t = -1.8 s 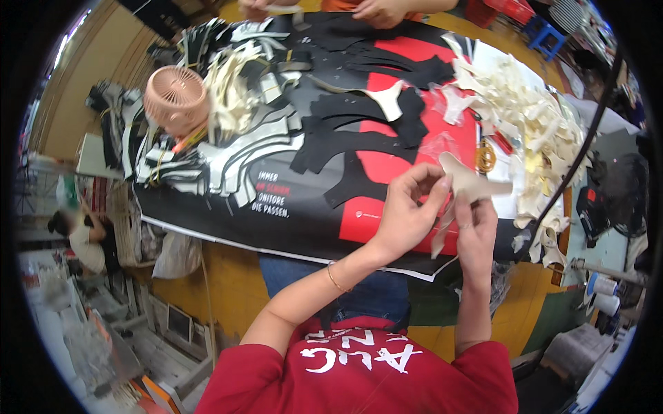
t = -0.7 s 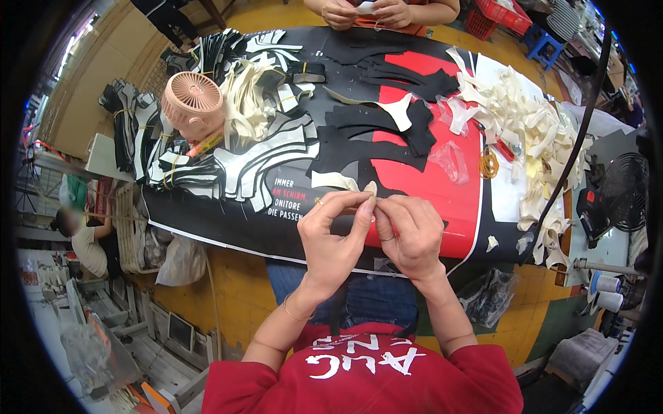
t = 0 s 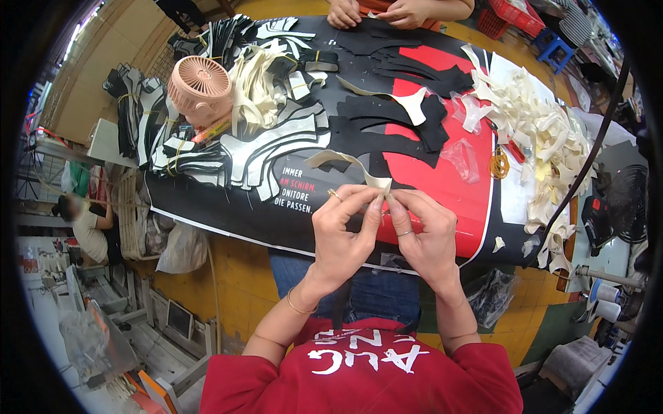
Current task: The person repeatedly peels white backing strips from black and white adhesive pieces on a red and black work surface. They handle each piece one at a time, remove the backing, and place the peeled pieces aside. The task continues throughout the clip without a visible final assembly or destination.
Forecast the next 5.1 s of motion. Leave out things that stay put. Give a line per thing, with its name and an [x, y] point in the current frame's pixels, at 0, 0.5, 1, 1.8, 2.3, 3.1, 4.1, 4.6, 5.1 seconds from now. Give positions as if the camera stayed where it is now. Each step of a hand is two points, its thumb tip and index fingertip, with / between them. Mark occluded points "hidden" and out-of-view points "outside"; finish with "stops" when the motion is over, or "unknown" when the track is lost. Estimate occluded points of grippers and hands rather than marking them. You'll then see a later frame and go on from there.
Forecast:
cream Y-shaped adhesive piece: [379, 185] [383, 188] [427, 160] [536, 174] [532, 189] [512, 180] stops
white Y-shaped adhesive piece: hidden hidden hidden hidden hidden [487, 83] [533, 147] [539, 186] [402, 197]
left hand: [379, 201]/[380, 190] [376, 201]/[377, 193] [254, 167]/[265, 157] [364, 207]/[366, 197] [395, 224]/[400, 215] [383, 239]/[389, 228] [474, 112]/[477, 126] [501, 147]/[494, 140] [395, 149]/[397, 109]
right hand: [390, 204]/[392, 195] [390, 201]/[391, 197] [450, 146]/[435, 153] [552, 156]/[533, 150] [546, 173]/[539, 174] [492, 76]/[492, 80] [546, 156]/[545, 145] [557, 184]/[554, 169] [460, 207]/[463, 178]

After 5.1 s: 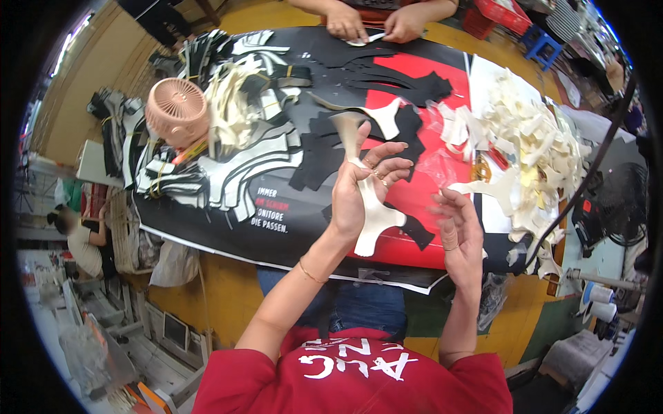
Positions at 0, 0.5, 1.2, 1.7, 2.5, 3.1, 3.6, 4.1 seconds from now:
white Y-shaped adhesive piece: [375, 214] [379, 213] [372, 222] [376, 215] [379, 217] [240, 210] [350, 238] [386, 228]
left hand: [366, 167]/[369, 124] [334, 180]/[291, 150] [369, 235]/[371, 226] [370, 232]/[372, 222] [376, 234]/[378, 225] [209, 206]/[217, 199] [331, 243]/[328, 223] [361, 225]/[349, 192]
right hand: [433, 225]/[439, 192] [403, 211]/[398, 205] [374, 228]/[374, 207] [381, 241]/[387, 230] [381, 238]/[385, 230] [507, 203]/[510, 199] [354, 274]/[372, 205] [385, 241]/[374, 253]

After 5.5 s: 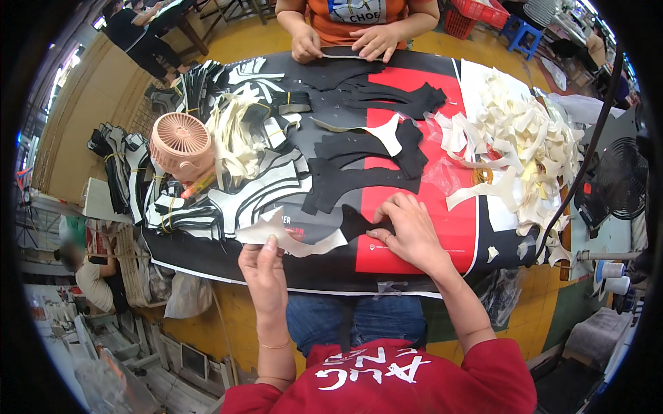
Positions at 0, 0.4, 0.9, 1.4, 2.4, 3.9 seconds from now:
white Y-shaped adhesive piece: [271, 231] [309, 252] [340, 265] [358, 283] [344, 313] [417, 237]
black Y-shaped fabric piece: [357, 223] [329, 152] stops
curled cream Y-shaped piece: [386, 132] [380, 135] [384, 98] stops
black Y-shaped fabric piece: [410, 145] [410, 145] [410, 145] [403, 137] [433, 231] [406, 225]
left hand: [265, 238]/[272, 224] [308, 260]/[309, 248] [337, 275]/[338, 266] [350, 277]/[347, 274] [347, 315]/[342, 308] [395, 243]/[394, 238]
right hand: [374, 229]/[380, 216] [363, 147]/[380, 129] [400, 111]/[410, 102] [401, 146]/[421, 124] [441, 203]/[445, 187] [430, 238]/[428, 222]

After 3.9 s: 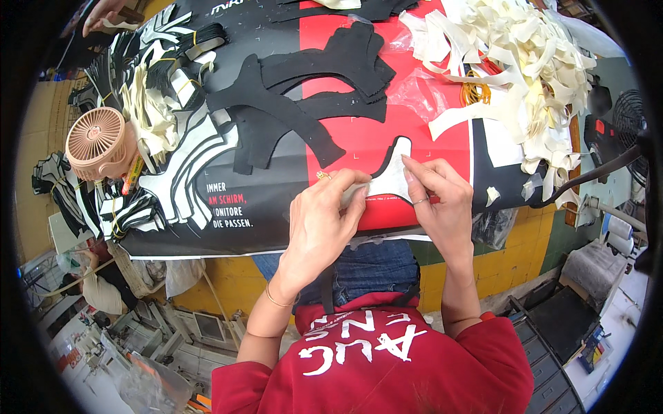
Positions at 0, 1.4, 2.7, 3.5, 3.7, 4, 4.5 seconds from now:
white Y-shaped adhesive piece: [392, 180] [378, 177] [373, 171] [377, 170] [376, 171] [374, 172] [343, 161]
left hand: [362, 191]/[360, 183] [308, 202]/[301, 197] [297, 226]/[280, 211] [301, 216]/[294, 199] stops
right hand: [410, 178]/[405, 158] [369, 206]/[379, 150] [372, 198]/[384, 145] [312, 201]/[303, 184] [311, 191]/[305, 177] [314, 199]/[298, 184] [339, 159]/[336, 144]

